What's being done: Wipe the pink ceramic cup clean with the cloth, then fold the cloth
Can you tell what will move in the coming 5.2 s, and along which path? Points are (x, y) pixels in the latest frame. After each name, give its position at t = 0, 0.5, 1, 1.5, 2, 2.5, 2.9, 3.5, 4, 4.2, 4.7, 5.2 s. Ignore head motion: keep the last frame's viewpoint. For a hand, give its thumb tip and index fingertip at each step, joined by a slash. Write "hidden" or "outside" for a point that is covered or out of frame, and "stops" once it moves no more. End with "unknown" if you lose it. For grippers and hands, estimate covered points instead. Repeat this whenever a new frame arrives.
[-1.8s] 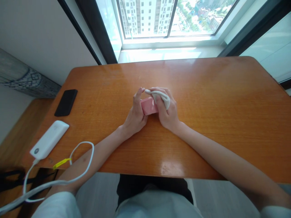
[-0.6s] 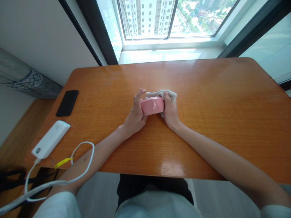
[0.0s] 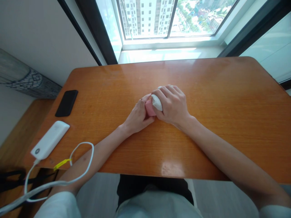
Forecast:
pink ceramic cup: (150, 108) (152, 107) (144, 109) (153, 104) (152, 104) (152, 103) (152, 103) (151, 103) (150, 107) (145, 109) (149, 108) (147, 108)
light grey cloth: (157, 102) (165, 94) (157, 98) (165, 93) (156, 96) (163, 92) (155, 95) (164, 93) (158, 100) (151, 103) (160, 99) (156, 103)
left hand: (153, 116)/(152, 96) (153, 112)/(149, 98) (150, 110)/(147, 100) (153, 111)/(147, 100) (148, 109)/(147, 97) (152, 109)/(146, 99) (148, 110)/(147, 99) (152, 110)/(145, 98) (155, 115)/(152, 100) (156, 116)/(148, 97) (154, 113)/(149, 96) (152, 112)/(148, 99)
right hand: (148, 103)/(151, 100) (163, 91)/(154, 97) (144, 109)/(139, 98) (168, 89)/(156, 92) (139, 113)/(131, 98) (166, 88)/(154, 91) (140, 115)/(129, 101) (168, 87)/(154, 93) (151, 100)/(149, 97) (145, 105)/(143, 95) (155, 97)/(147, 94) (148, 105)/(143, 95)

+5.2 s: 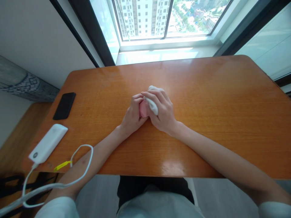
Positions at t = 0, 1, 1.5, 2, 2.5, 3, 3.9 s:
pink ceramic cup: (144, 108) (148, 106) (150, 105) (152, 107) (145, 112) (148, 106) (148, 106)
light grey cloth: (152, 103) (154, 98) (160, 94) (164, 96) (148, 103) (154, 98) (154, 98)
left hand: (149, 112)/(146, 100) (146, 110)/(143, 97) (152, 112)/(144, 100) (155, 116)/(151, 100) (151, 116)/(148, 100) (135, 99)/(133, 92) (137, 107)/(137, 92)
right hand: (145, 106)/(140, 96) (136, 116)/(129, 100) (163, 89)/(151, 93) (158, 95)/(152, 97) (144, 104)/(142, 95) (147, 98)/(146, 91) (148, 98)/(146, 91)

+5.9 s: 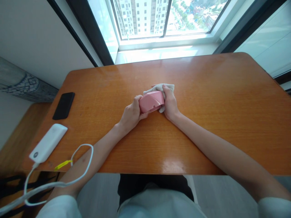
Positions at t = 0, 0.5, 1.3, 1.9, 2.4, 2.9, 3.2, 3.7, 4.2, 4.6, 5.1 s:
pink ceramic cup: (151, 102) (149, 103) (146, 106) (151, 104) (153, 105) (148, 109) (148, 108) (149, 107) (153, 105) (150, 106) (148, 107)
light grey cloth: (161, 90) (154, 95) (154, 98) (160, 90) (165, 91) (152, 101) (156, 95) (156, 94) (163, 92) (160, 94) (156, 97)
left hand: (149, 111)/(142, 98) (145, 107)/(144, 105) (150, 111)/(143, 100) (148, 112)/(143, 100) (152, 116)/(146, 99) (154, 117)/(150, 105) (153, 116)/(146, 96) (155, 115)/(148, 95) (152, 114)/(147, 97) (151, 114)/(145, 97) (148, 112)/(145, 104)
right hand: (165, 83)/(153, 89) (138, 109)/(132, 96) (147, 100)/(141, 95) (163, 85)/(150, 91) (168, 86)/(155, 95) (145, 102)/(149, 102) (147, 95)/(149, 101) (150, 92)/(148, 99) (168, 85)/(154, 94) (156, 92)/(149, 96) (140, 109)/(133, 97)

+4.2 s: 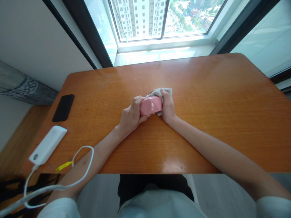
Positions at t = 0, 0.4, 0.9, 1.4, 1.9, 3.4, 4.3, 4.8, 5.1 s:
pink ceramic cup: (151, 105) (148, 106) (147, 107) (145, 108) (148, 107) (150, 104) (148, 104) (149, 104) (153, 104)
light grey cloth: (161, 93) (158, 95) (153, 98) (153, 102) (157, 98) (161, 93) stops
left hand: (151, 115)/(145, 98) (150, 115)/(144, 98) (146, 112)/(143, 105) (151, 115)/(145, 98) (151, 114)/(145, 97) (146, 112)/(142, 97) (142, 113)/(140, 98) (148, 112)/(144, 94) (152, 109)/(153, 94)
right hand: (165, 86)/(152, 95) (154, 93)/(147, 97) (138, 110)/(132, 99) (146, 102)/(139, 97) (154, 96)/(144, 96) (167, 85)/(152, 91) (165, 86)/(152, 91) (165, 85)/(152, 92) (162, 87)/(151, 93)

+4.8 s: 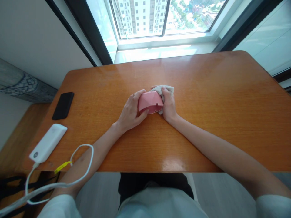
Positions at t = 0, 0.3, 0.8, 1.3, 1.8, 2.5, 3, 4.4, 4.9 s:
pink ceramic cup: (150, 102) (154, 102) (156, 100) (153, 101) (151, 101) (150, 100) (148, 104) (127, 97) (141, 112)
light grey cloth: (162, 91) (162, 92) (165, 91) (164, 90) (163, 91) (164, 91) (161, 93) (142, 107) (154, 96)
left hand: (149, 111)/(145, 92) (154, 107)/(155, 91) (157, 101)/(162, 88) (153, 100)/(153, 90) (149, 103)/(145, 92) (139, 102)/(142, 97) (140, 98)/(139, 94) (145, 107)/(141, 92) (140, 98)/(137, 97)
right hand: (167, 83)/(153, 90) (163, 84)/(153, 91) (163, 85)/(154, 92) (166, 84)/(154, 90) (166, 84)/(153, 90) (166, 83)/(154, 90) (161, 90)/(149, 94) (133, 128)/(119, 107) (150, 98)/(140, 81)

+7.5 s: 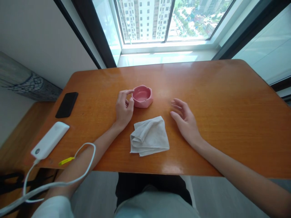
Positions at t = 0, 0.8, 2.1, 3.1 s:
left hand: (132, 98)/(135, 94) (133, 129)/(133, 130) (132, 141)/(131, 141) unknown
right hand: (171, 112)/(171, 102) (158, 142)/(157, 141) (173, 120)/(171, 120) unknown

